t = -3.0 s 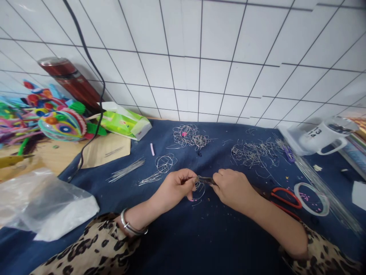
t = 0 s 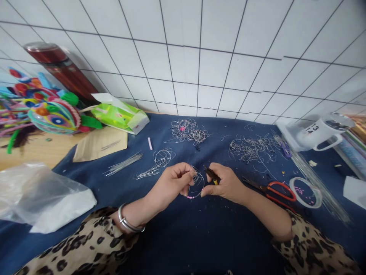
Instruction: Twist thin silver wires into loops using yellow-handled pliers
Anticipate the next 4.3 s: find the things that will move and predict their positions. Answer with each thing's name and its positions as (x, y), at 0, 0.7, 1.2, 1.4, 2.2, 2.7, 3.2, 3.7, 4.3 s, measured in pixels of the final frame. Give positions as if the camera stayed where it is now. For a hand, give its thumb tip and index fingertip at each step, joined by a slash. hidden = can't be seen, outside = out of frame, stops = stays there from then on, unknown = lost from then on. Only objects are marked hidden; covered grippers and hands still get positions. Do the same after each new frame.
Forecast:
yellow-handled pliers: (213, 177) (213, 173) (219, 172) (219, 176) (216, 176) stops
silver wire hoop with pink beads: (194, 185) (198, 192) (195, 185) (196, 186) (195, 189) (194, 189) (196, 182) (197, 181) (197, 185)
left hand: (196, 172)/(195, 177) (201, 181)/(200, 186) (196, 172)/(195, 178) (198, 173)/(196, 179) (200, 178)/(201, 180) (201, 178)/(200, 183) (195, 169)/(199, 176) (198, 169)/(200, 175) (198, 172)/(200, 179)
right hand: (201, 194)/(211, 182) (205, 183)/(210, 180) (216, 179)/(221, 181) (214, 183)/(222, 185) (213, 182)/(224, 185) (211, 182)/(223, 185) (208, 179)/(220, 183) (207, 186)/(216, 184) (209, 180)/(217, 182)

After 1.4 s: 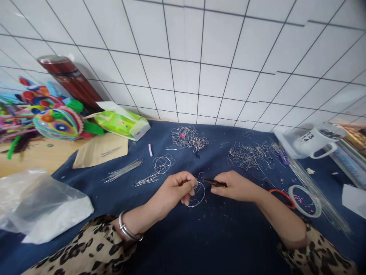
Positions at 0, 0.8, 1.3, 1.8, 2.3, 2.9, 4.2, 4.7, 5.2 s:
yellow-handled pliers: (218, 183) (215, 183) (214, 184) (211, 182) (213, 184) (214, 181) (217, 176) stops
silver wire hoop with pink beads: (195, 193) (195, 196) (194, 197) (195, 189) (197, 188) (197, 192) (201, 205) (203, 203) (203, 203)
left hand: (197, 181)/(195, 187) (200, 185)/(201, 188) (200, 186)/(199, 190) (195, 177)/(198, 183) (197, 176)/(199, 183) (198, 179)/(200, 186) (205, 189)/(207, 200) (206, 188)/(208, 198) (208, 190)/(208, 197)
right hand: (214, 191)/(222, 193) (212, 190)/(224, 193) (210, 189)/(222, 192) (208, 187)/(219, 190) (206, 193)/(216, 192) (209, 187)/(216, 189) (209, 183)/(210, 185) stops

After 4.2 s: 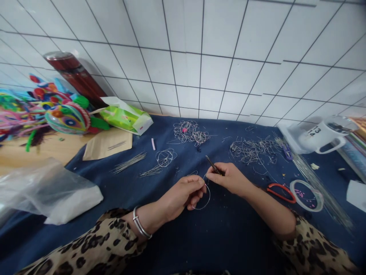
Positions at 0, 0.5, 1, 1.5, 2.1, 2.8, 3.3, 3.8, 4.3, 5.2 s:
yellow-handled pliers: (217, 169) (217, 169) (217, 170) (216, 171) (216, 171) (216, 166) (213, 174) stops
silver wire hoop with pink beads: (200, 196) (202, 194) (203, 194) (203, 197) (202, 197) (196, 186) (194, 182) (194, 185) (193, 187) (195, 183)
left hand: (205, 181)/(206, 191) (205, 180)/(208, 189) (207, 182)/(207, 189) (207, 185)/(208, 191) (207, 184)/(209, 191) (198, 175)/(201, 181) stops
right hand: (209, 175)/(209, 177) (209, 177)/(212, 179) (208, 176)/(210, 179) (207, 177)/(210, 180) (207, 176)/(209, 180) (210, 169)/(207, 165) (210, 179)/(217, 179) (210, 178)/(217, 178) (209, 179)/(216, 178) (207, 181)/(217, 182)

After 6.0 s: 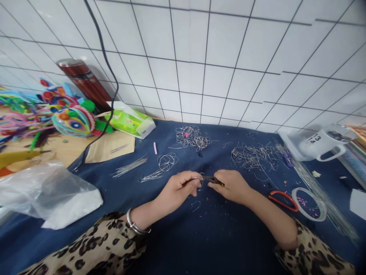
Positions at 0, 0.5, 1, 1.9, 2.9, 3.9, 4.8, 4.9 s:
yellow-handled pliers: (214, 180) (216, 179) (215, 179) (220, 182) (222, 169) (214, 181) (214, 185) (214, 185)
silver wire hoop with pink beads: (195, 181) (195, 181) (196, 180) (199, 186) (198, 184) (195, 188) (199, 192) (200, 192)
left hand: (198, 181)/(203, 180) (198, 185)/(205, 181) (196, 182)/(202, 185) (201, 187)/(205, 189) (199, 182)/(201, 187) (199, 182)/(201, 190) (200, 184)/(201, 193) (200, 185)/(202, 194)
right hand: (210, 185)/(220, 186) (211, 184)/(221, 185) (211, 183)/(221, 184) (212, 184)/(214, 186) (217, 173)/(217, 173) (215, 181)/(222, 182) (210, 190)/(220, 191) (210, 190)/(221, 192)

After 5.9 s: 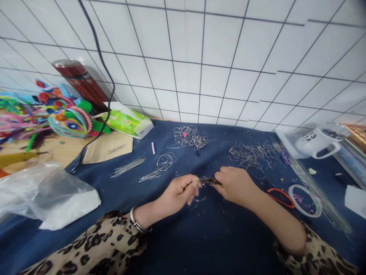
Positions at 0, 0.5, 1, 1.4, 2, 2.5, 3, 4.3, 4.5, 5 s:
left hand: (198, 184)/(199, 190) (198, 184)/(199, 191) (197, 184)/(198, 191) (196, 184)/(197, 191) (196, 184)/(197, 191) (194, 184)/(200, 181) (195, 187)/(202, 185) (200, 189)/(206, 190) (201, 190)/(206, 192) (198, 183)/(202, 185)
right hand: (214, 183)/(221, 183) (215, 183)/(221, 183) (215, 183)/(221, 184) (215, 183)/(220, 184) (215, 183)/(220, 184) (214, 183)/(213, 180) (208, 187)/(209, 188) (208, 186)/(212, 190) (207, 188)/(209, 191) (206, 189)/(208, 188)

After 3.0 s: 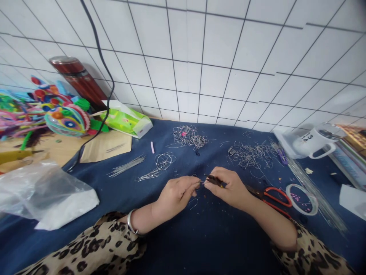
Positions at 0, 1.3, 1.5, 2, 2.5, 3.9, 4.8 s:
silver wire hoop with pink beads: (197, 185) (198, 189) (198, 192) (197, 191) (196, 186) (201, 191) (183, 175)
left hand: (195, 186)/(202, 184) (200, 188)/(206, 189) (201, 188)/(206, 191) (199, 182)/(202, 184) (196, 178)/(199, 179) (200, 181)/(204, 181) (184, 163)/(184, 169)
right hand: (208, 186)/(209, 186) (208, 185)/(212, 189) (207, 187)/(209, 190) (206, 187)/(208, 187) (203, 190)/(202, 191) (206, 183)/(206, 187) (207, 181)/(211, 181)

